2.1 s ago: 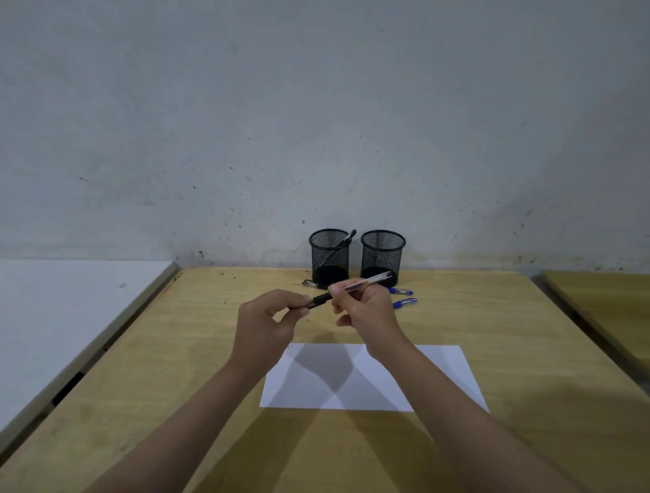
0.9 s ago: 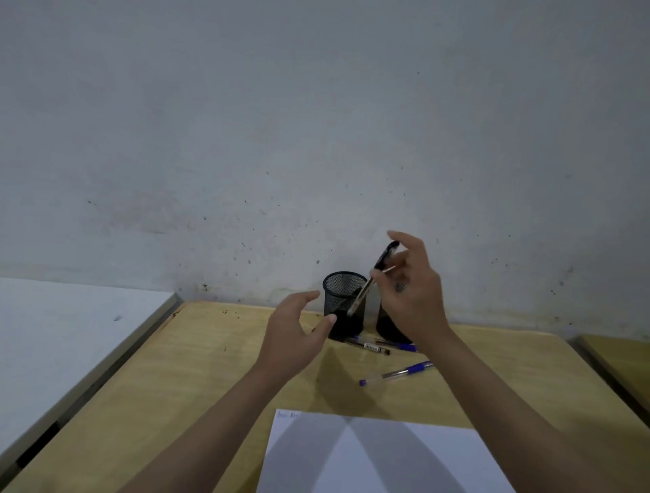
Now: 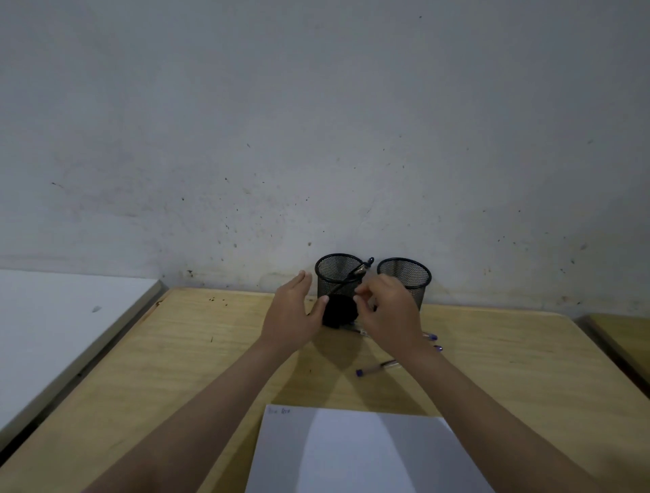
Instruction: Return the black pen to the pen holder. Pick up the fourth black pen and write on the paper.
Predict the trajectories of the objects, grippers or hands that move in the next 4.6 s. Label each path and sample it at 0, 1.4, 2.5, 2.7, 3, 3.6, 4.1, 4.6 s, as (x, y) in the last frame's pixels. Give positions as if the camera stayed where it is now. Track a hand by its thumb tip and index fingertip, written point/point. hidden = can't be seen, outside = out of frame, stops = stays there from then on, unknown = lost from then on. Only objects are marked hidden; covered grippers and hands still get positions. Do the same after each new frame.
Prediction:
black pen: (351, 329) (341, 325) (357, 377) (475, 352) (407, 367) (384, 406) (335, 404) (334, 405)
black pen cap: hidden hidden hidden (220, 341) (246, 368) (251, 391) stops
left hand: (326, 295)/(309, 269) (295, 327)/(298, 316) (296, 346)/(309, 334) (212, 339)/(224, 333) (246, 371)/(247, 363) (266, 402)/(264, 372) (264, 475)/(270, 409) (264, 477)/(269, 410)
right hand: (359, 296)/(360, 293) (311, 324)/(315, 314) (320, 351)/(320, 346) (401, 318)/(403, 315) (366, 338)/(362, 340) (345, 371)/(343, 372) (297, 383)/(313, 396) (309, 390)/(321, 403)

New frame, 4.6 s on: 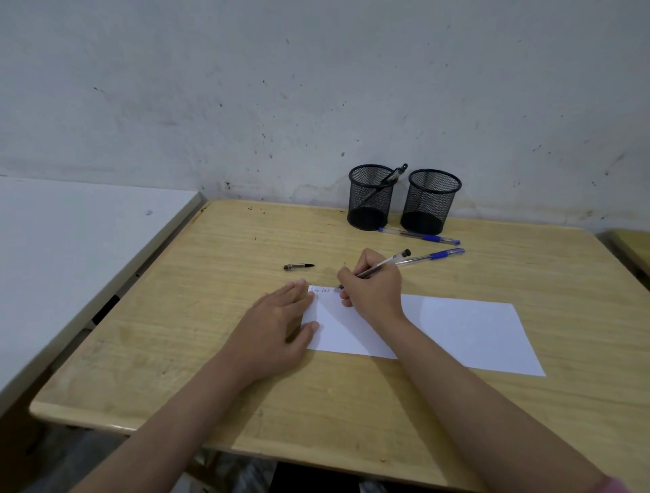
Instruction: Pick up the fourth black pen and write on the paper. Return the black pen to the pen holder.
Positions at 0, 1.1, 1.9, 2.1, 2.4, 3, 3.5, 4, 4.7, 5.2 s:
black pen: (375, 269) (377, 270) (391, 268) (392, 255) (387, 248) (409, 242) (420, 227) (401, 207) (412, 149) (390, 180)
black pen cap: (299, 266) (299, 266) (299, 266) (301, 263) (327, 249) hidden hidden hidden hidden hidden
left hand: (315, 324)/(313, 286) (315, 325)/(315, 287) (296, 267)/(298, 249) (299, 264)/(301, 260) (325, 254)/(328, 246) (353, 253)/(363, 244) (355, 234)/(366, 225) (346, 193)/(359, 189) (372, 184)/(356, 169) (371, 183)/(356, 168)
right hand: (347, 272)/(358, 280) (353, 274)/(364, 279) (351, 255)/(367, 266) (356, 245)/(362, 251) (367, 235)/(365, 244) (383, 231)/(382, 245) (391, 212)/(386, 224) (377, 211)/(380, 199) (416, 131)/(439, 104) (393, 172)/(396, 156)

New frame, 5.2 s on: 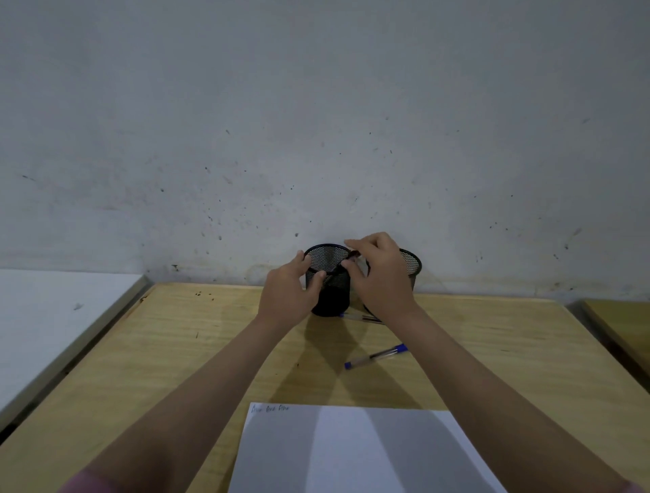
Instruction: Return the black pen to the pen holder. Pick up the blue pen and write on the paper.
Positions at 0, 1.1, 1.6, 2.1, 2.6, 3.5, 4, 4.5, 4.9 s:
blue pen: (380, 356) (384, 366) (346, 406) (365, 451) outside (392, 436) (347, 396) (337, 391) (335, 391)
left hand: (324, 271)/(308, 252) (272, 453)/(268, 371) (313, 443)/(305, 397) (300, 449)/(306, 450) (240, 409)/(248, 414) (249, 441)/(246, 394) outside/(246, 419) outside/(245, 411) outside/(246, 411)
right hand: (346, 258)/(348, 241) (399, 352)/(387, 349) (333, 390)/(338, 379) (328, 428)/(317, 432) (376, 419)/(373, 418) (350, 404)/(346, 414) (310, 390)/(315, 395) (302, 384)/(316, 397) (308, 387)/(319, 398)

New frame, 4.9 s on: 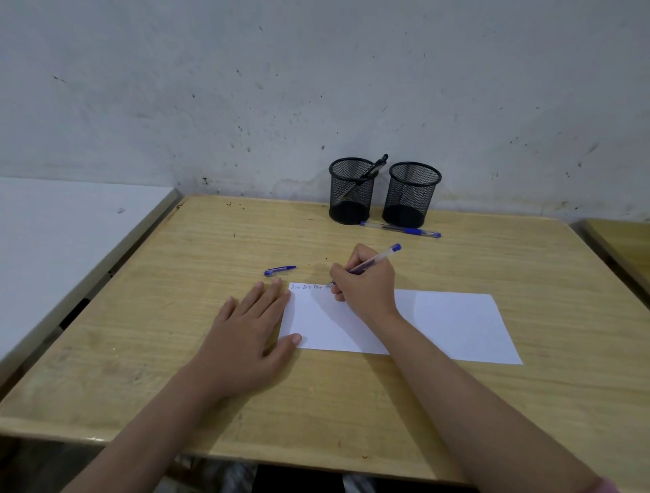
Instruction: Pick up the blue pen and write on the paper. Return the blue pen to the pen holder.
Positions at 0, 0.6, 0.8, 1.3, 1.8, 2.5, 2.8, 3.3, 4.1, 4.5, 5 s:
blue pen: (367, 264) (368, 264) (369, 264) (372, 264) (382, 262) (377, 244) (379, 241) (397, 203) (483, 131) (431, 182) (415, 184)
blue pen cap: (279, 269) (279, 269) (279, 269) (279, 269) (281, 270) (318, 244) hidden hidden hidden hidden hidden
left hand: (295, 333)/(289, 284) (296, 334)/(289, 284) (296, 334)/(289, 284) (297, 333)/(290, 284) (282, 276)/(280, 252) (313, 249)/(320, 241) (322, 246)/(335, 238) (342, 217)/(351, 208) (424, 190)/(407, 167) (418, 183)/(398, 176) (399, 214)/(387, 200)
right hand: (339, 270)/(349, 276) (339, 271)/(349, 275) (342, 272)/(355, 275) (347, 272)/(359, 275) (344, 249)/(358, 260) (351, 240)/(347, 240) (353, 241)/(348, 235) (377, 204)/(375, 226) (478, 131)/(520, 79) (441, 165)/(450, 146) (424, 221)/(424, 218)

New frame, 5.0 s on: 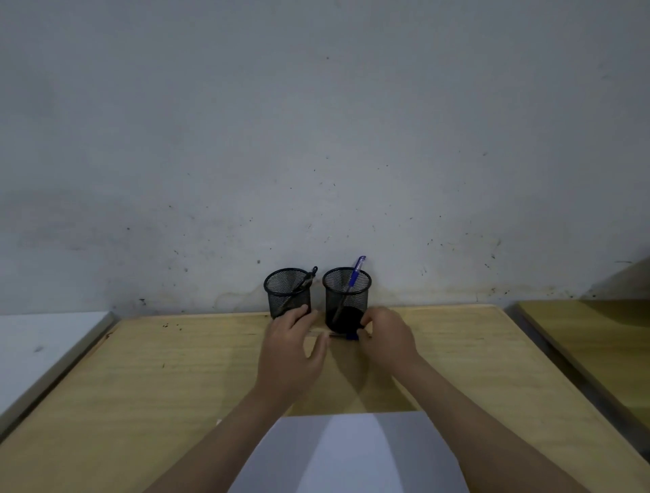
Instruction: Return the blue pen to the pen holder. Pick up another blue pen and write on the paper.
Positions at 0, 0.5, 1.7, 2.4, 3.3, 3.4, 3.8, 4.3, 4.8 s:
blue pen: (343, 335) (330, 344) (308, 385) (344, 392) (312, 395) (312, 390) (324, 389) (317, 389) (318, 389)
left hand: (326, 331)/(317, 314) (209, 462)/(202, 385) (247, 406)/(246, 400) (198, 410)/(199, 403) outside/(217, 443) stops
right hand: (362, 326)/(363, 322) (349, 349)/(345, 341) (264, 402)/(258, 400) (301, 401)/(296, 412) (268, 410)/(276, 414) (267, 404)/(280, 412) (284, 397)/(296, 407) (282, 399)/(295, 409) (284, 404)/(294, 409)

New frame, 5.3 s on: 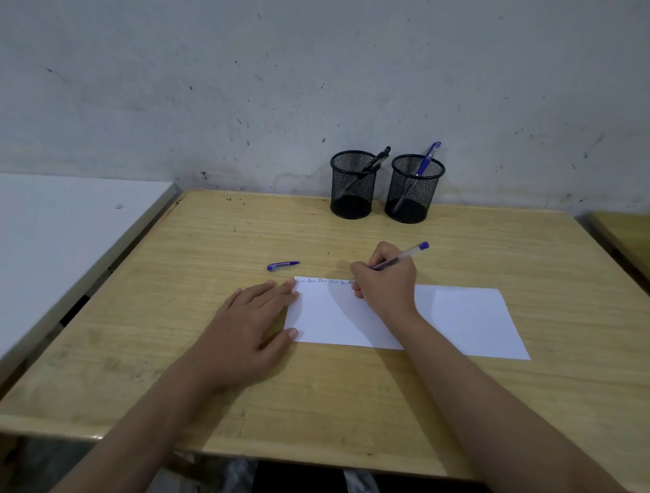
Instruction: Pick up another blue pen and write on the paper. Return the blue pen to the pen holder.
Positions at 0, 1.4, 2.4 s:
blue pen: (392, 261) (383, 240) (402, 201)
blue pen cap: (282, 265) (325, 246) hidden
left hand: (292, 329)/(299, 292) (326, 251)/(332, 242) (355, 205)/(364, 198)
right hand: (362, 269)/(375, 272) (365, 234)/(361, 239) (390, 191)/(398, 204)

